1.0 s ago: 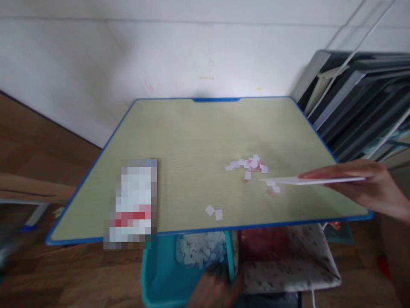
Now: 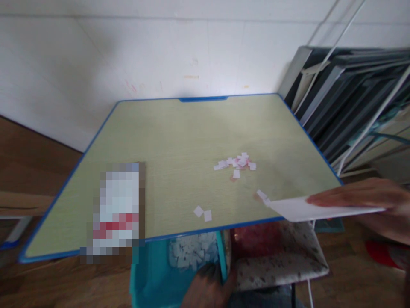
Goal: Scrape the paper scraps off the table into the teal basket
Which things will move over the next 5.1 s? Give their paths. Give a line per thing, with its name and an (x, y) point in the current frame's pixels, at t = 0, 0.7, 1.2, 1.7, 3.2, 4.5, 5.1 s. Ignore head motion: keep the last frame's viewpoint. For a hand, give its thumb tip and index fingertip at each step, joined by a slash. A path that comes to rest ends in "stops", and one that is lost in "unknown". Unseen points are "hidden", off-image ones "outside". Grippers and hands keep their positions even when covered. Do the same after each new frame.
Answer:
white plastic scraper: (301, 188) (282, 194) (296, 219) (261, 206) (249, 186) (258, 193) (235, 198)
left hand: (213, 290)/(236, 270) (214, 294)/(237, 268) (216, 290)/(237, 268) (219, 289)/(237, 270) (225, 293)/(239, 270) (224, 290)/(239, 268) (227, 289)/(239, 268)

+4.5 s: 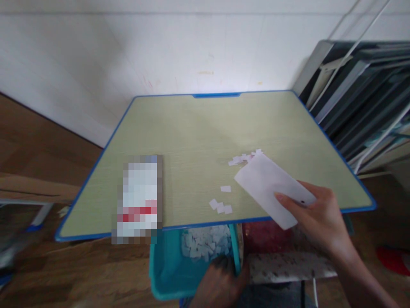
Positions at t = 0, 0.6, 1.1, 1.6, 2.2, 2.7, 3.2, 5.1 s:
white plastic scraper: (274, 188) (251, 192) (222, 212) (206, 213) (296, 171) (292, 172) (299, 180) (268, 169)
right hand: (279, 195)/(278, 197) (257, 198)/(257, 207) (231, 215)/(224, 223) (218, 217)/(215, 224) (309, 178)/(295, 174) (299, 175)/(286, 174) (310, 179)/(294, 180) (279, 169)/(259, 169)

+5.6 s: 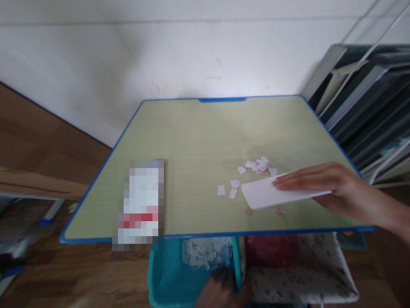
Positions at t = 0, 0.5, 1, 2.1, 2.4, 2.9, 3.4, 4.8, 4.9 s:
white plastic scraper: (283, 191) (300, 189) (284, 186) (280, 186) (275, 173) (278, 180) (282, 197) (328, 178) (330, 177)
right hand: (307, 192)/(282, 194) (313, 188)/(290, 193) (308, 187)/(286, 187) (295, 184)/(276, 187) (288, 179)/(267, 178) (296, 180)/(273, 179) (293, 196)/(267, 199) (336, 186)/(335, 188) (338, 183)/(341, 187)

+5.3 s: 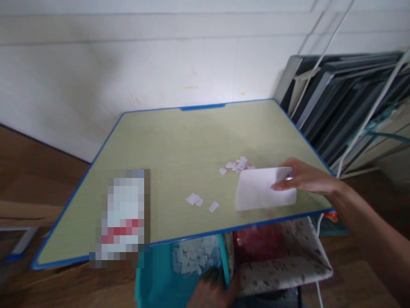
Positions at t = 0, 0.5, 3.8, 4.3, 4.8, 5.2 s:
white plastic scraper: (266, 188) (279, 213) (307, 199) (292, 191) (302, 187) (300, 201)
pile of paper scraps: (238, 165) (238, 165) (238, 165) (238, 165) (241, 186) (243, 190)
right hand: (274, 190)/(281, 191) (290, 218)/(282, 220) (314, 203)/(298, 200) (302, 194)/(287, 191) (311, 191)/(298, 187) (314, 198)/(297, 194)

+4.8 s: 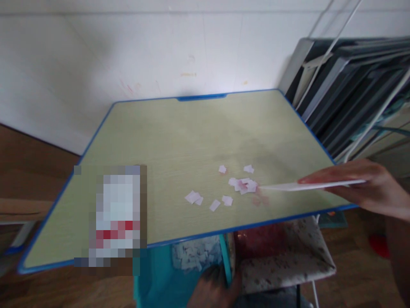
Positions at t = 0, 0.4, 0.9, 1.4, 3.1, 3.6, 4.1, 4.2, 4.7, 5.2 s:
white plastic scraper: (311, 186) (310, 201) (304, 192) (299, 184) (297, 205) (298, 193) (300, 181) (307, 177) (311, 193) (317, 190)
right hand: (320, 190)/(307, 186) (324, 198)/(307, 194) unknown

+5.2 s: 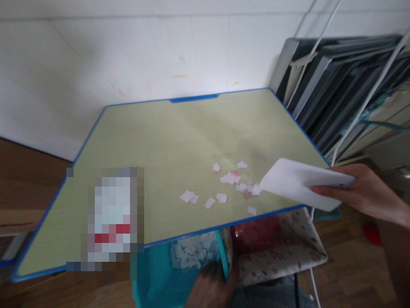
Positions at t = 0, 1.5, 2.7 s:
white plastic scraper: (306, 183) (297, 178) (310, 190)
right hand: (311, 191)/(317, 195) (302, 186)/(304, 189) (312, 197)/(313, 198)

